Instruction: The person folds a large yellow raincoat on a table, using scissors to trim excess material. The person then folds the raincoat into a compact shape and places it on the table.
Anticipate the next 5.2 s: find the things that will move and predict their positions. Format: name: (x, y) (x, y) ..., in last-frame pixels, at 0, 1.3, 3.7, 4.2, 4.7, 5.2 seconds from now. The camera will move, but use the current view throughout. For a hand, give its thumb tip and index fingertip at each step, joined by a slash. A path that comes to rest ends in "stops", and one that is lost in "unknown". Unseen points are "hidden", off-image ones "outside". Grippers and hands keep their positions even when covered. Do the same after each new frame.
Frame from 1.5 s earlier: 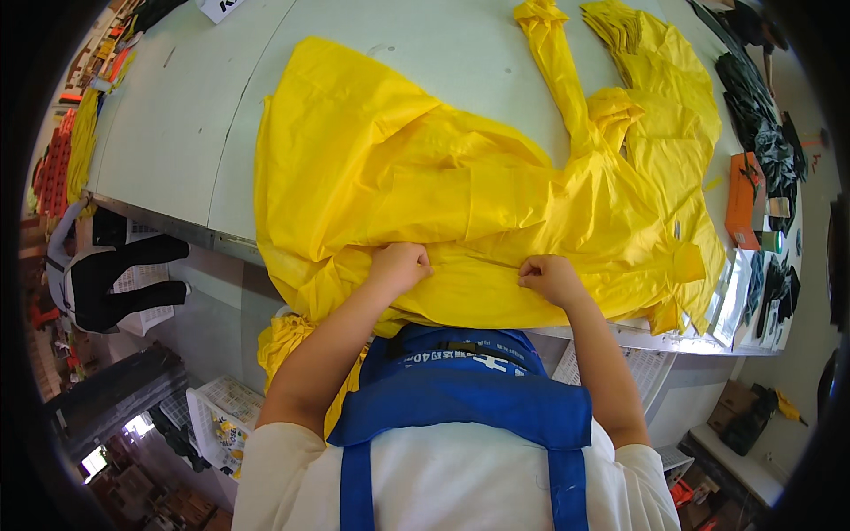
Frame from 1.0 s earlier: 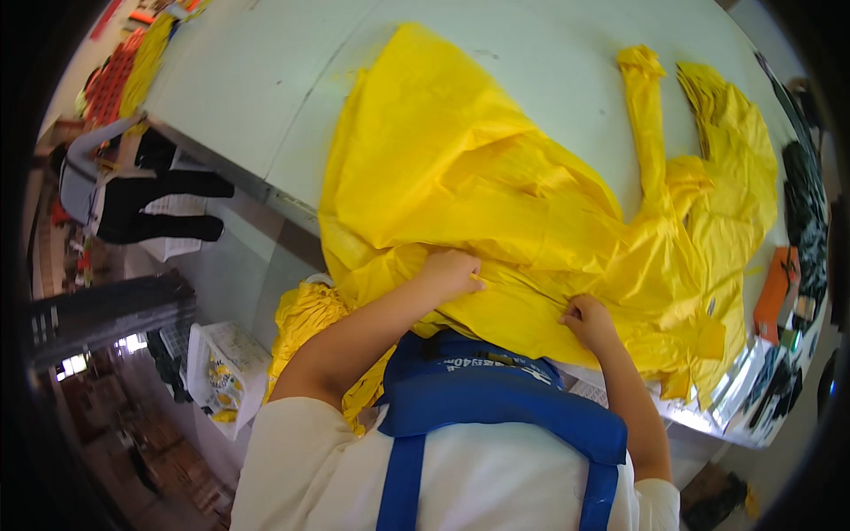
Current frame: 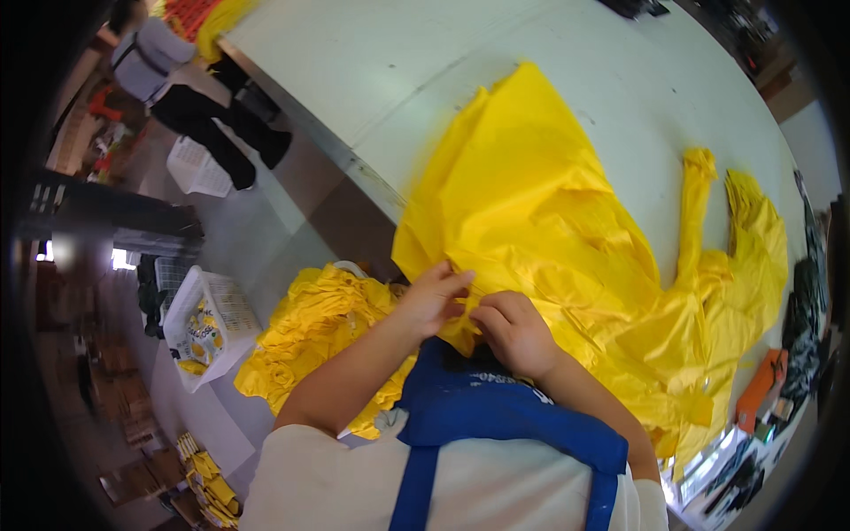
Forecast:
large yellow raincoat: (558, 272) (573, 269) (778, 130) hidden (611, 185) (617, 190)
left hand: (471, 273)/(473, 263) (497, 338)/(485, 316) unknown
right hand: (487, 326)/(479, 313) (505, 334)/(511, 326) unknown

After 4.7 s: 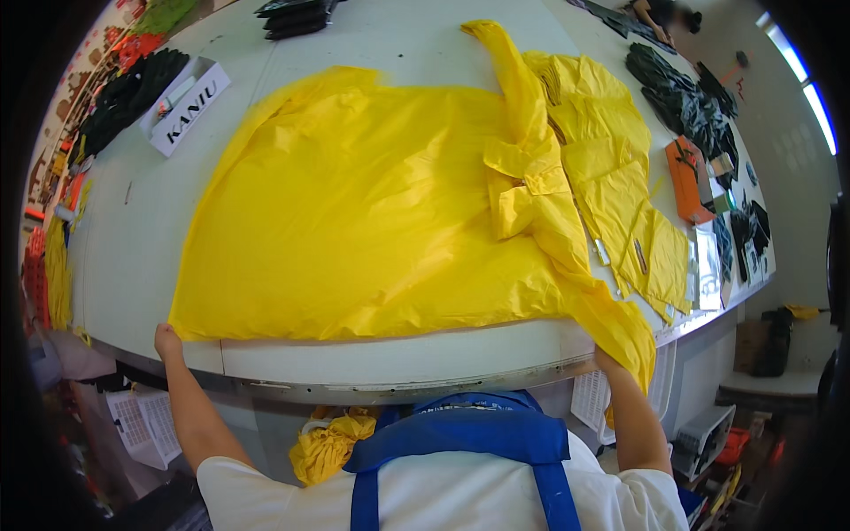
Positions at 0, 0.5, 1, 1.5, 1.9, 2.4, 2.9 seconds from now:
large yellow raincoat: (398, 212) (407, 210) (450, 221) (480, 228) (508, 232) (490, 248) (495, 251)
left hand: (166, 322)/(166, 326) (389, 316)/(388, 286) (521, 265)/(493, 231) (532, 277)/(508, 228) (614, 296)/(604, 251) (463, 315)/(455, 281) (465, 315)/(460, 281)
right hand: (589, 339)/(598, 318) (510, 230)/(500, 223) (535, 317)/(528, 299) (552, 306)/(564, 282) (612, 249)/(616, 227) (610, 196)/(623, 186) (630, 174)/(637, 170)

